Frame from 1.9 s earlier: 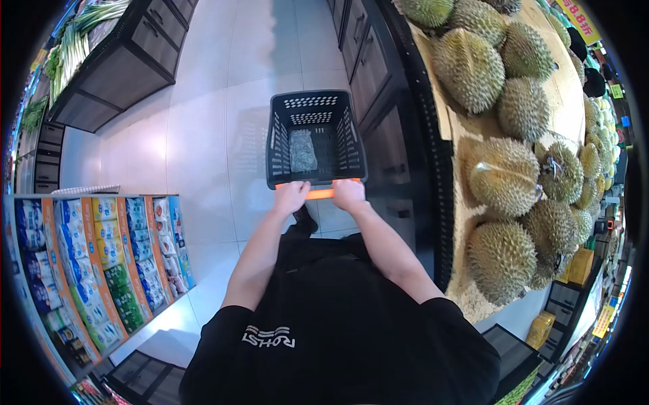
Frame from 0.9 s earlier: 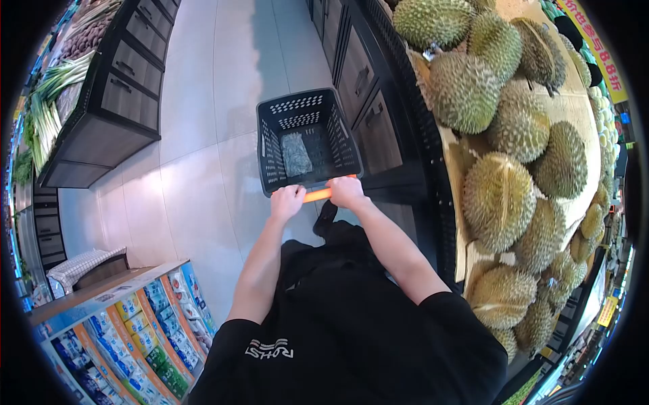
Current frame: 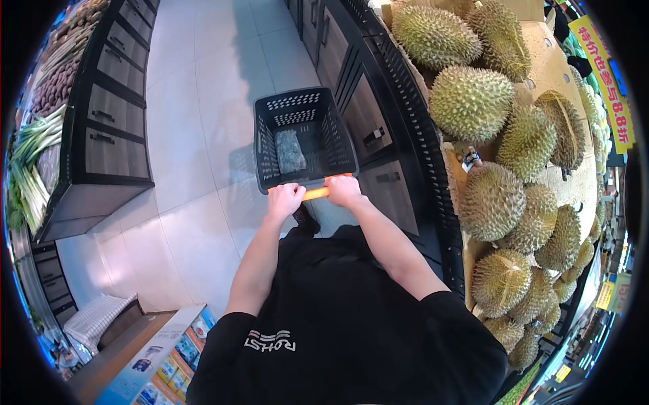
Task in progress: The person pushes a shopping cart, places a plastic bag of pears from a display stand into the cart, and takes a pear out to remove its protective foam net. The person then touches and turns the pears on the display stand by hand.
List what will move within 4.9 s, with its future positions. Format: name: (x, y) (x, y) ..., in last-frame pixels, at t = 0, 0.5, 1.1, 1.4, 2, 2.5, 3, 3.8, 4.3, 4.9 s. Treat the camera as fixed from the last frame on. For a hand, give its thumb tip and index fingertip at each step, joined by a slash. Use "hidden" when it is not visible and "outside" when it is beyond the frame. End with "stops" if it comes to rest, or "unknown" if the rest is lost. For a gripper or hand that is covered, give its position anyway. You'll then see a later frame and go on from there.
black shopping cart with orange handle: (303, 141) (296, 105) (293, 52) (292, 38) (277, 17) (266, 6) outside outside outside outside
left hand: (301, 188)/(298, 190) (295, 147)/(292, 153) (286, 88)/(282, 95) (283, 69)/(281, 75) (276, 34)/(271, 46) (275, 23)/(264, 30) (276, 14)/(267, 20) outside/(264, 3) outside outside
right hand: (331, 191)/(326, 187) (325, 153)/(320, 151) (314, 90)/(309, 90) (310, 72)/(306, 71) (298, 42)/(295, 42) (288, 21)/(290, 18) (287, 11)/(288, 10) outside outside outside

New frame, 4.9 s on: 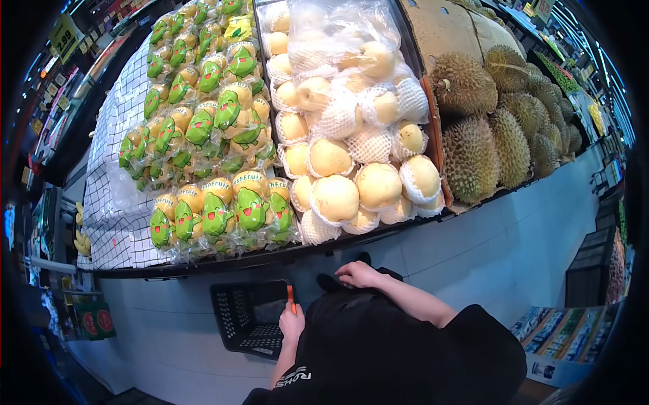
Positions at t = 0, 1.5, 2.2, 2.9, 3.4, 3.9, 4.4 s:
black shopping cart with orange handle: (253, 318) (271, 310) stops
clear plastic bag of pears: (343, 69) (346, 56) (342, 51) (338, 65) (338, 69) (341, 65) (354, 54)
left hand: (298, 305)/(292, 302) (371, 83)/(351, 60) (374, 70)/(356, 49) (309, 37)/(299, 46) (297, 28)/(304, 36) (297, 15)/(306, 26) outside/(319, 4)
right hand: (340, 279)/(337, 275) (372, 71)/(391, 41) (369, 58)/(384, 32) (369, 31)/(400, 25) (374, 26)/(370, 30) (383, 11)/(379, 18) (404, 6)/(400, 14)

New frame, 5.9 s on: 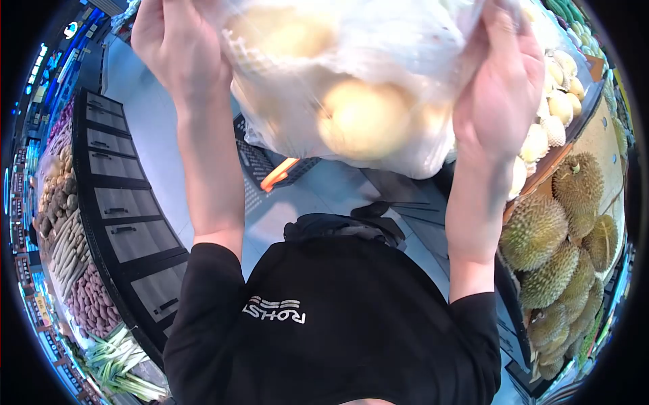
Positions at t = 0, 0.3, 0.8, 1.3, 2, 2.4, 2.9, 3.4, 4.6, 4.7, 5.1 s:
clear plastic bag of pears: (340, 86) (172, 150) (206, 106) (251, 107) (265, 136) (273, 148) (293, 167) (305, 185) (346, 221) (344, 219) (345, 213)
left hand: outside (86, 134)/(106, 125) (163, 97)/(172, 100) (219, 97)/(225, 95) (248, 123)/(252, 127) (258, 136)/(260, 139) (278, 154)/(279, 157) (287, 170)/(286, 174) (330, 207)/(328, 210) (329, 205)/(327, 208) (331, 197)/(330, 198)
right hand: outside (214, 47)/(207, 66) (239, 80)/(235, 91) (259, 119)/(256, 128) (274, 157)/(270, 159) (278, 171)/(276, 173) (297, 192)/(293, 195) (307, 209)/(304, 211) (353, 241)/(349, 242) (352, 240)/(349, 241) (353, 233)/(350, 232)

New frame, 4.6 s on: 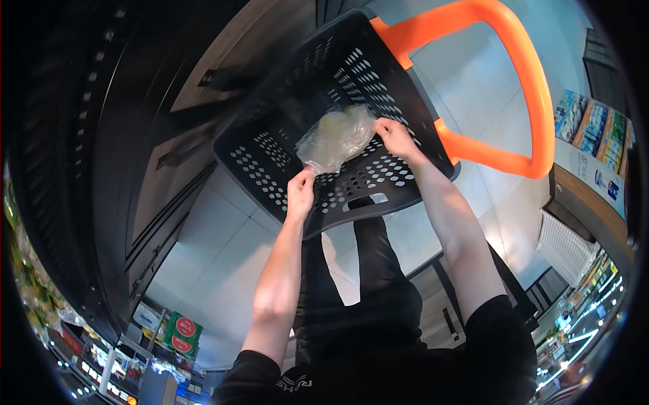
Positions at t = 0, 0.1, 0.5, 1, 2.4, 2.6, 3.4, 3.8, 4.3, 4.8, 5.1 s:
clear plastic bag of pears: (337, 139) (335, 141) (324, 137) (327, 133) (333, 142) (335, 139) (335, 139) (336, 138) (336, 138) (333, 136) (337, 132)
left hand: (313, 171)/(319, 171) (309, 173)/(315, 172) (296, 167)/(299, 165) (301, 164)/(302, 162) (325, 172)/(325, 177) (313, 167)/(320, 169) (327, 188)/(328, 179) (332, 185)/(334, 176) (329, 182)/(327, 171) (319, 180)/(316, 166) (323, 183)/(320, 173)
right hand: (374, 124)/(375, 129) (373, 125)/(374, 129) (359, 121)/(357, 125) (357, 127)/(356, 128) (351, 137)/(356, 134) (330, 171)/(334, 171) (334, 141)/(338, 125) (329, 143)/(339, 125) (326, 145)/(336, 132) (332, 155)/(334, 155) (346, 152)/(338, 152)

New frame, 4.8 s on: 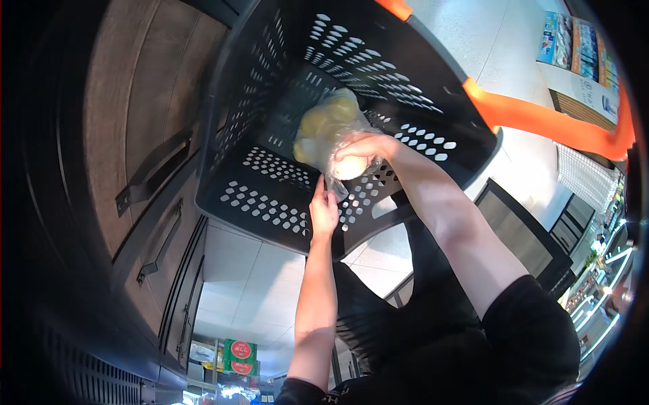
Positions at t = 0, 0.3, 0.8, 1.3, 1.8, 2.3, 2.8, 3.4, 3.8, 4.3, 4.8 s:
black shopping cart with orange handle: (340, 124) (340, 124) (340, 124) (337, 149) (364, 101) (402, 53) (426, 2) stops
clear plastic bag of pears: (330, 134) (332, 127) (356, 150) (356, 150) (356, 150) (356, 150) (356, 150) hidden hidden hidden hidden
pear in white foam net: (349, 163) (349, 172) (340, 259) (417, 377) (484, 393) hidden hidden hidden hidden hidden hidden
left hand: (329, 192)/(321, 175) (335, 193)/(328, 180) (297, 260)/(319, 214) outside/(393, 336) outside/(459, 373) unknown
right hand: (337, 160)/(338, 156) (355, 161)/(343, 159) (352, 295)/(335, 209) unknown

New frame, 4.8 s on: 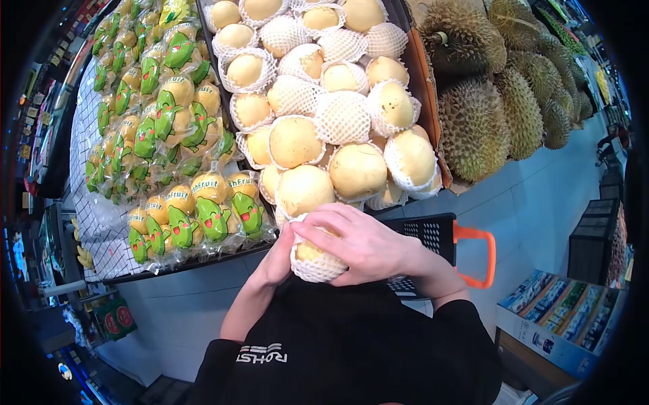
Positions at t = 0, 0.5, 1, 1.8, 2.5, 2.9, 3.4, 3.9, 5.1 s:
pear in white foam net: (319, 249) (282, 248) (257, 242) (324, 168) (310, 123) (282, 90) (249, 105) (250, 103) (289, 150)
left hand: (285, 220)/(325, 214) (271, 259)/(276, 190) (254, 242)/(263, 199) (333, 165)/(319, 131) (287, 143)/(281, 122) (316, 152)/(272, 119) (286, 136)/(246, 120) (260, 119)/(241, 114) (308, 185)/(255, 110)
right hand: (332, 274)/(295, 226) (286, 277)/(281, 193) (269, 263)/(251, 206) (336, 198)/(319, 130) (322, 146)/(310, 90) (296, 111)/(284, 62) (266, 125)/(238, 87) (266, 123)/(241, 74) (314, 171)/(262, 108)

